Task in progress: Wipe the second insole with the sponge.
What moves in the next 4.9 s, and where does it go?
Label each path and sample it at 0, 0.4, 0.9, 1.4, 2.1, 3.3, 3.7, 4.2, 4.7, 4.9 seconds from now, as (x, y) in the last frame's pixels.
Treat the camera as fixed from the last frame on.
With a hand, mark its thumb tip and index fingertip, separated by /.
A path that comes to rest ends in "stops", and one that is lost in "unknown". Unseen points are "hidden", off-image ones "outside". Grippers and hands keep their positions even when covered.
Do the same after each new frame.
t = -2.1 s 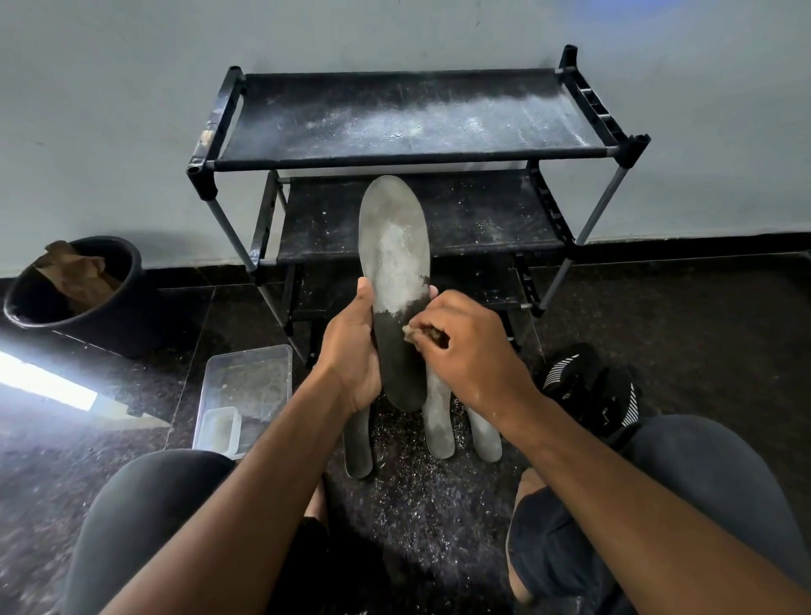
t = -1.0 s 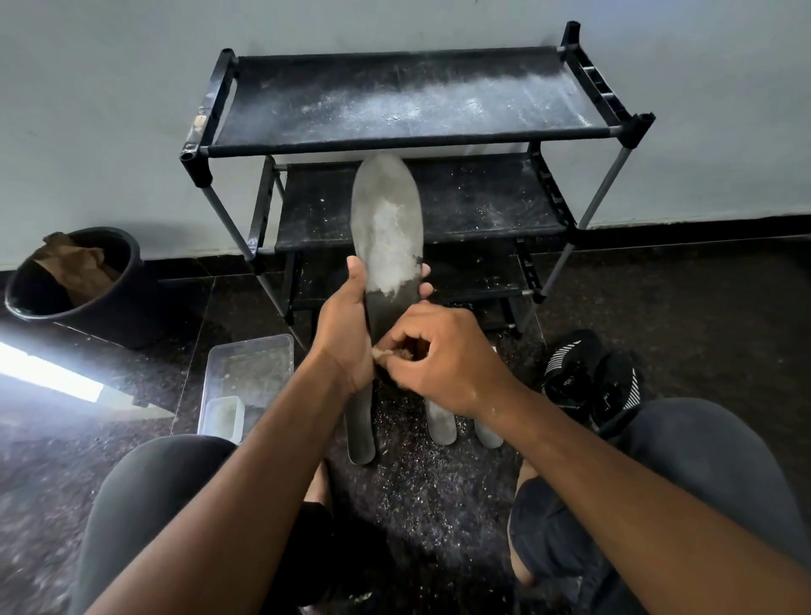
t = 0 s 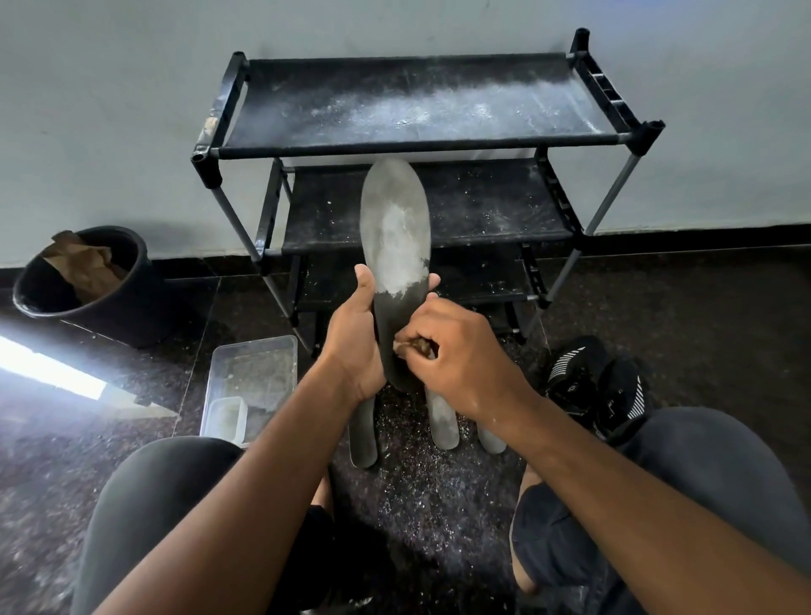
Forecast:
dark grey shoe insole: (398, 274) (430, 297) (423, 302) (413, 306) (400, 298) (425, 312) (429, 316) (415, 311) (417, 323) (428, 334)
small beige sponge: (405, 344) (423, 315) (405, 354) (410, 337) (395, 361) (450, 292) (450, 291) (414, 327) (405, 333) (422, 304)
left hand: (365, 268)/(436, 284) (405, 286)/(450, 301) (390, 279)/(441, 296) (376, 272)/(435, 292) (358, 268)/(419, 285) (387, 283)/(438, 297) (393, 283)/(442, 299) (385, 283)/(437, 293) (383, 283)/(440, 296) (405, 290)/(461, 302)
right hand: (404, 344)/(402, 343) (425, 320)/(419, 313) (404, 354)/(400, 350) (409, 340)/(410, 336) (394, 362)/(393, 360) (451, 294)/(454, 296) (451, 292)/(451, 294) (413, 332)/(415, 328) (409, 336)/(408, 335) (425, 304)/(425, 303)

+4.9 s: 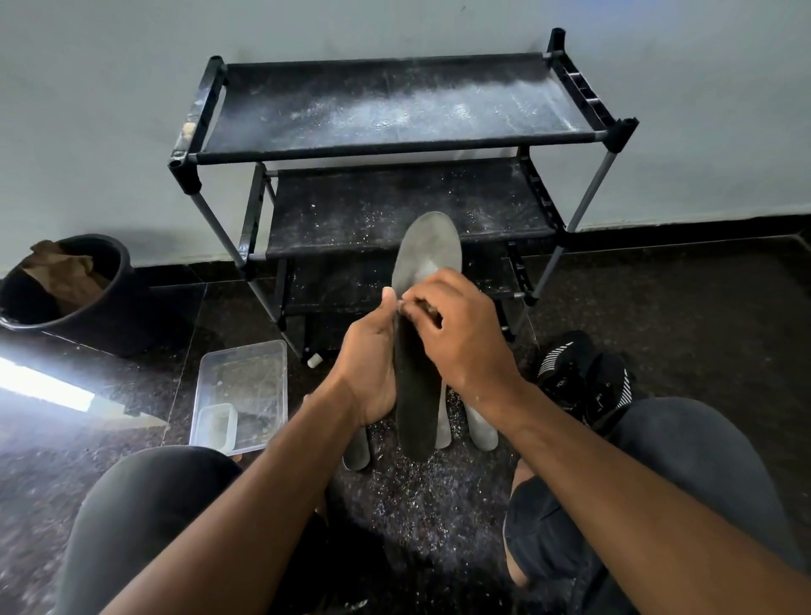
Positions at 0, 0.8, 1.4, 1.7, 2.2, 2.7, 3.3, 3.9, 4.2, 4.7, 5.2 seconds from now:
dark grey shoe insole: (412, 335) (405, 323) (395, 312) (390, 308) (395, 309) (411, 321) (405, 317) (424, 323) (403, 327) (405, 350) (403, 356)
small beige sponge: (404, 304) (386, 337) (377, 350) (369, 352) (383, 337) (415, 318) (408, 304) (445, 280) (408, 312) (407, 312) (394, 324)
left hand: (388, 292)/(443, 302) (373, 285)/(426, 293) (357, 278)/(413, 283) (347, 274)/(406, 278) (356, 276)/(416, 281) (375, 280)/(435, 288) (366, 280)/(424, 290) (382, 286)/(435, 294) (363, 274)/(420, 286) (353, 272)/(422, 294) (362, 274)/(426, 297)
right hand: (407, 305)/(407, 304) (394, 338)/(396, 338) (388, 346)/(390, 346) (379, 358)/(377, 357) (397, 337)/(390, 335) (417, 314)/(416, 304) (411, 316)/(406, 304) (454, 283)/(447, 276) (414, 315)/(407, 306) (415, 316)/(407, 311) (404, 334)/(393, 324)

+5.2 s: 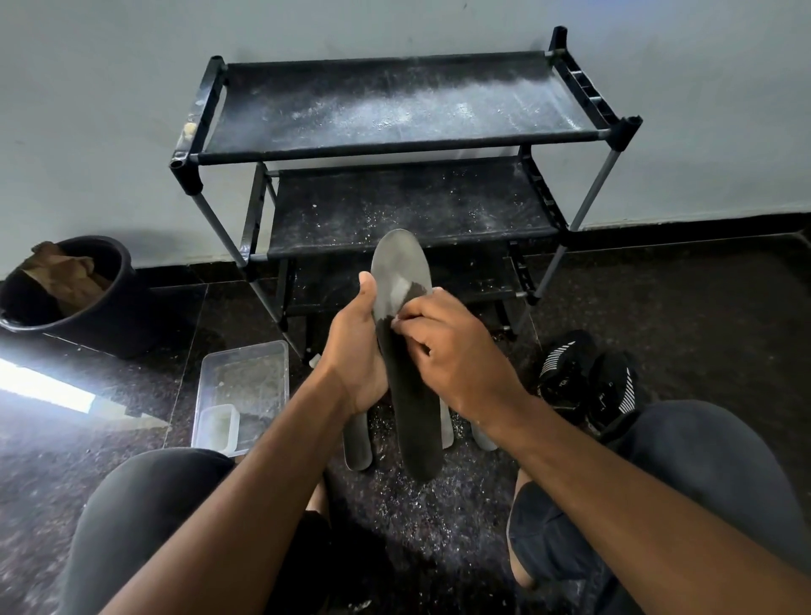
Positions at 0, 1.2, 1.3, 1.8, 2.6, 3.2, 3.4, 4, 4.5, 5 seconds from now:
dark grey shoe insole: (407, 356) (413, 368) (411, 368) (413, 372) (404, 372) (408, 365) (403, 358) (409, 372) (418, 377) (420, 377)
small beige sponge: (398, 325) (392, 325) (388, 331) (392, 325) (381, 347) (419, 304) (412, 308) (411, 307) (440, 279) (440, 277)
left hand: (365, 274)/(429, 298) (381, 283)/(437, 299) (380, 284)/(436, 299) (382, 285)/(438, 301) (362, 277)/(423, 296) (360, 273)/(425, 295) (353, 270)/(419, 289) (370, 279)/(430, 299) (382, 282)/(441, 301) (386, 283)/(443, 296)
right hand: (408, 334)/(396, 324) (404, 328)/(395, 319) (398, 332)/(391, 325) (403, 323)/(395, 314) (393, 345)/(379, 343) (426, 301)/(422, 304) (426, 310)/(413, 308) (420, 310)/(413, 304) (444, 276)/(442, 275) (445, 277)/(442, 271)

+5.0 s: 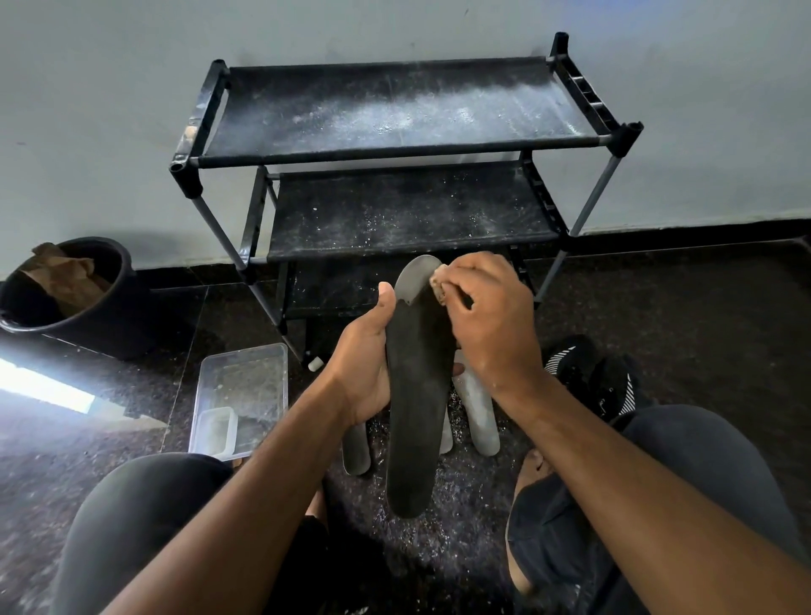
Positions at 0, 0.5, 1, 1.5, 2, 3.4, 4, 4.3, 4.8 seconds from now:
dark grey shoe insole: (418, 383) (426, 395) (413, 397) (416, 397) (423, 398) (402, 387) (405, 394) (401, 394) (399, 382)
small beige sponge: (438, 283) (421, 290) (391, 319) (412, 296) (427, 288) (430, 308) (423, 300) (392, 329) (417, 295)
left hand: (385, 288)/(442, 301) (394, 295)/(444, 304) (393, 300)/(437, 308) (408, 304)/(447, 308) (408, 307)/(448, 312) (384, 286)/(432, 306) (396, 292)/(445, 307) (389, 290)/(440, 310) (382, 282)/(435, 303)
right hand: (444, 282)/(441, 276) (430, 297)/(423, 291) (403, 324)/(394, 315) (419, 303)/(413, 297) (436, 284)/(430, 281) (432, 298)/(428, 299) (430, 293)/(426, 296) (401, 332)/(389, 327) (428, 299)/(421, 293)

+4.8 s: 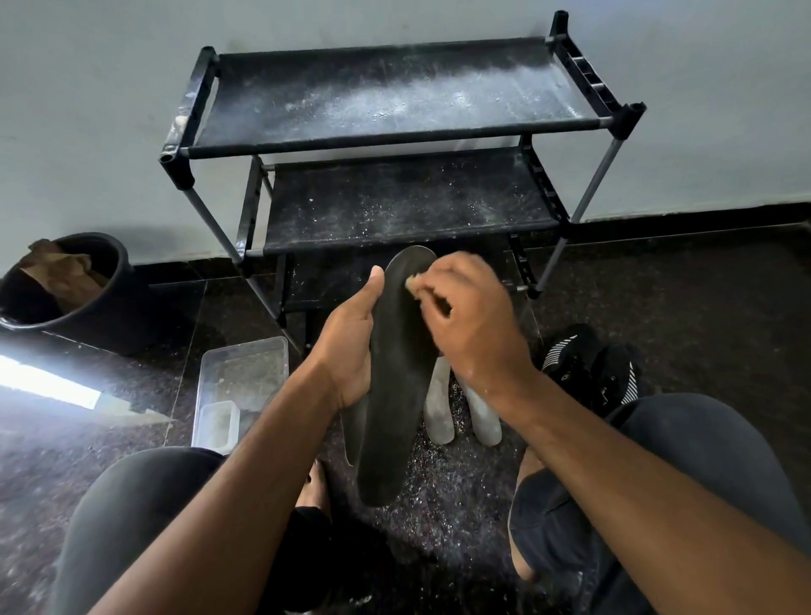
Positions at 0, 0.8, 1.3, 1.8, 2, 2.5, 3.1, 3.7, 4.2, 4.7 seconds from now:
dark grey shoe insole: (398, 374) (394, 363) (398, 368) (400, 364) (385, 360) (398, 337) (394, 334) (392, 327) (394, 325) (398, 327)
small beige sponge: (414, 285) (382, 319) (384, 310) (397, 299) (360, 338) (388, 303) (374, 321) (409, 300) (414, 295) (405, 295)
left hand: (379, 272)/(433, 293) (359, 260)/(424, 278) (363, 268)/(422, 287) (361, 265)/(423, 285) (336, 258)/(405, 274) (379, 283)/(422, 284) (370, 280)/(411, 279) (367, 279)/(412, 281) (367, 277)/(412, 277) (377, 275)/(424, 280)
right hand: (425, 289)/(418, 283) (389, 315)/(387, 296) (385, 319)/(382, 311) (401, 301)/(397, 293) (371, 339)/(364, 333) (397, 308)/(392, 300) (385, 324)/(380, 320) (414, 307)/(412, 306) (418, 302)/(415, 297) (412, 298)/(409, 291)

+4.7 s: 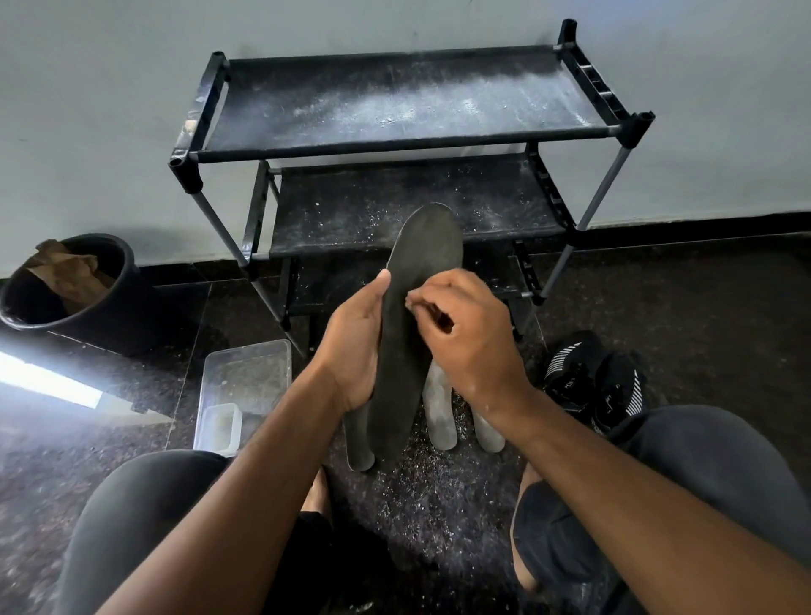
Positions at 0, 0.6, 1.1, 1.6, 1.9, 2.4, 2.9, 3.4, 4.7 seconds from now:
dark grey shoe insole: (404, 334) (407, 341) (394, 325) (389, 325) (408, 342) (399, 357) (404, 365) (401, 364) (399, 330)
small beige sponge: (412, 302) (396, 313) (378, 346) (390, 341) (444, 291) (437, 295) (452, 271) (413, 311) (380, 334)
left hand: (383, 280)/(430, 286) (389, 281)/(430, 294) (364, 270)/(416, 282) (363, 275)/(418, 288) (391, 284)/(442, 304) (385, 279)/(437, 305) (397, 282)/(448, 310) (394, 281)/(448, 311) (380, 277)/(430, 294)
right hand: (419, 305)/(415, 297) (405, 317)/(400, 310) (387, 350)/(380, 343) (400, 347)/(395, 341) (449, 293)/(443, 291) (440, 299)/(436, 294) (461, 276)/(457, 273) (420, 317)/(414, 310) (390, 338)/(381, 327)

